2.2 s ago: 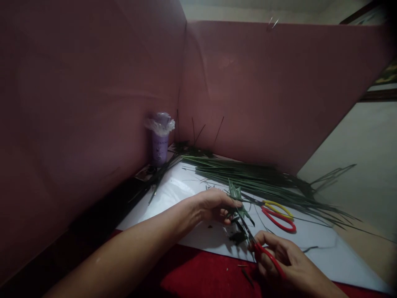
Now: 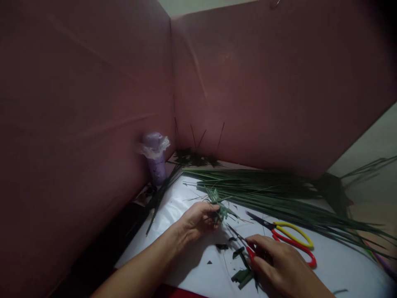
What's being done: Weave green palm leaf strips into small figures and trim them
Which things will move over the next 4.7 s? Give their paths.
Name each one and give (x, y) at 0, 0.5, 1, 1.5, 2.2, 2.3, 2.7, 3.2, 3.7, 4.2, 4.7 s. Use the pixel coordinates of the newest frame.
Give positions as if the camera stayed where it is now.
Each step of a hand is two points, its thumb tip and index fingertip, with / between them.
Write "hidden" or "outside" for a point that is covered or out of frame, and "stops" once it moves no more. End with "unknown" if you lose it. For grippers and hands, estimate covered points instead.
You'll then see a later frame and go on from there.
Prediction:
woven palm leaf figure: (219, 207) (224, 208) (224, 207) (221, 206) (228, 213) (228, 212) (231, 213) (234, 217) stops
left hand: (219, 208)/(219, 209) (228, 213)/(229, 214) (228, 211)/(230, 213) (225, 210)/(224, 212) (235, 221)/(229, 223) (234, 221)/(229, 222) (234, 217)/(227, 224) (231, 221)/(232, 215) (230, 212)/(221, 215) (228, 210)/(222, 212) (228, 209)/(224, 212)
right hand: (255, 253)/(246, 251) (247, 241)/(243, 249) (232, 217)/(229, 220) (232, 218)/(235, 229) (238, 215)/(239, 222) (237, 216)/(238, 221) (239, 215)/(238, 217) (239, 215)/(238, 213) (237, 217)/(237, 217) stops

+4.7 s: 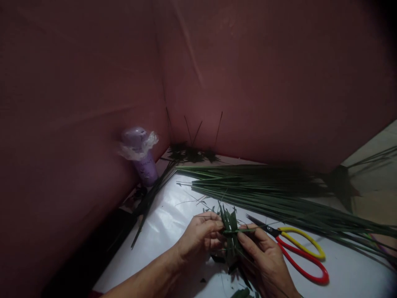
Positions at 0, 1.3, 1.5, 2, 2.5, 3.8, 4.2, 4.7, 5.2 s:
woven palm leaf figure: (230, 233) (235, 244) (234, 244) (235, 244) (234, 245) (231, 240) stops
left hand: (225, 223)/(221, 224) (232, 234)/(229, 234) (231, 235)/(228, 232) (230, 235)/(224, 237) (230, 237)/(228, 240) (231, 230)/(227, 227) stops
right hand: (238, 233)/(239, 231) (242, 232)/(243, 235) (241, 231)/(242, 235) (242, 232)/(243, 236) (240, 233)/(242, 236) (233, 246)/(231, 229) (233, 246)/(232, 235) (235, 249)/(235, 235) (237, 241)/(238, 233)

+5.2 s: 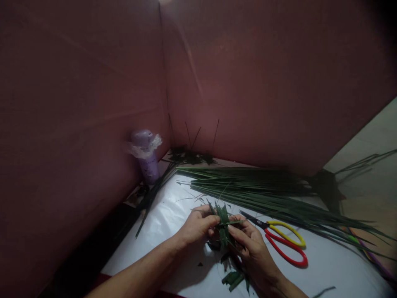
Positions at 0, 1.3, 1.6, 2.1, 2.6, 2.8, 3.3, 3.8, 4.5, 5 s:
woven palm leaf figure: (223, 224) (227, 231) (227, 231) (226, 227) (226, 222) (227, 221) (228, 222) (221, 214) (216, 220) (214, 211)
left hand: (224, 218)/(222, 219) (225, 224)/(225, 224) (225, 224)/(226, 225) (224, 218)/(220, 220) (216, 202)/(221, 218) (218, 205)/(220, 217) (223, 219)/(220, 215) (217, 210)/(212, 207) (210, 216)/(208, 206) (209, 213)/(206, 203)
right hand: (229, 224)/(231, 221) (232, 223)/(234, 224) (233, 222)/(236, 223) (237, 218)/(234, 220) (237, 218)/(236, 219) (238, 220)/(237, 219) (238, 219)/(239, 221) (248, 219)/(237, 221) (258, 233)/(257, 228) (262, 228)/(260, 218)

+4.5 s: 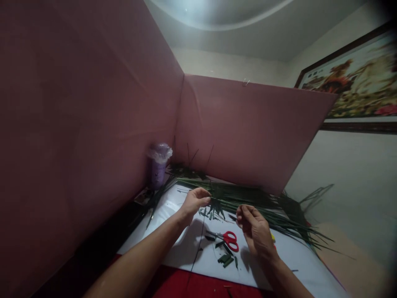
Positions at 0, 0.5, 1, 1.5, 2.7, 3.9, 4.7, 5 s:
woven palm leaf figure: (216, 204) (216, 198) (216, 203) (218, 204) (223, 220) stops
left hand: (214, 200)/(210, 197) (212, 198)/(209, 194) (213, 199)/(210, 198) (217, 207)/(213, 200) (222, 220)/(221, 213) (220, 221)/(222, 215) stops
right hand: (243, 208)/(242, 209) (245, 202)/(244, 202) (242, 211)/(242, 211) (241, 212)/(242, 213) (227, 220)/(224, 217) stops

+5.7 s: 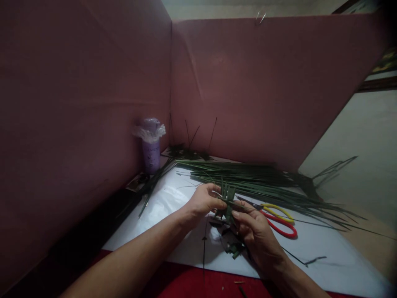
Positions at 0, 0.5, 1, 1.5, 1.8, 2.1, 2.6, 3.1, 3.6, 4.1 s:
woven palm leaf figure: (228, 204) (228, 204) (231, 200) (231, 201) (228, 199) (226, 198) (229, 188) (235, 180) (234, 177) (228, 178)
left hand: (227, 208)/(227, 197) (225, 208)/(228, 197) (225, 201)/(226, 194) (229, 203)/(227, 194) (227, 202)/(224, 193) (226, 201)/(223, 192) (220, 184)/(217, 185) (245, 208)/(241, 209) (235, 182)/(228, 185) (236, 187)/(227, 182)
right hand: (232, 209)/(229, 200) (233, 210)/(233, 199) (236, 207)/(236, 197) (234, 207)/(235, 199) (239, 203)/(236, 200) (248, 197)/(236, 198) (251, 196)/(248, 200) (257, 193)/(254, 196) (258, 193)/(253, 195) unknown

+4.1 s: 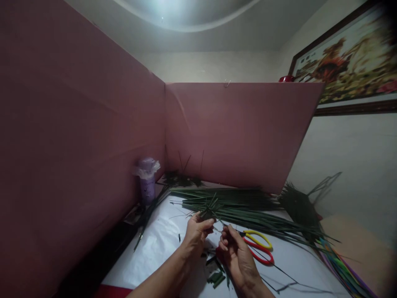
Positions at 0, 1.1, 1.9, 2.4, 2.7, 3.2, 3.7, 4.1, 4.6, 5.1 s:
woven palm leaf figure: (210, 211) (209, 211) (204, 206) (201, 205) (203, 205) (201, 200) (200, 198) (208, 205) (211, 208) (219, 215)
small red-handled scissors: (218, 252) (218, 252) (218, 252) (218, 252) (218, 252) (218, 252) (217, 249) (219, 246) (259, 244) (251, 235)
left hand: (214, 220)/(209, 214) (212, 217)/(216, 221) (210, 215)/(212, 218) (207, 212)/(207, 215) (208, 213)/(209, 216) (206, 210)/(209, 211) (204, 208)/(207, 209) (208, 213)/(210, 214) (210, 218)/(213, 218) (214, 224)/(218, 227)

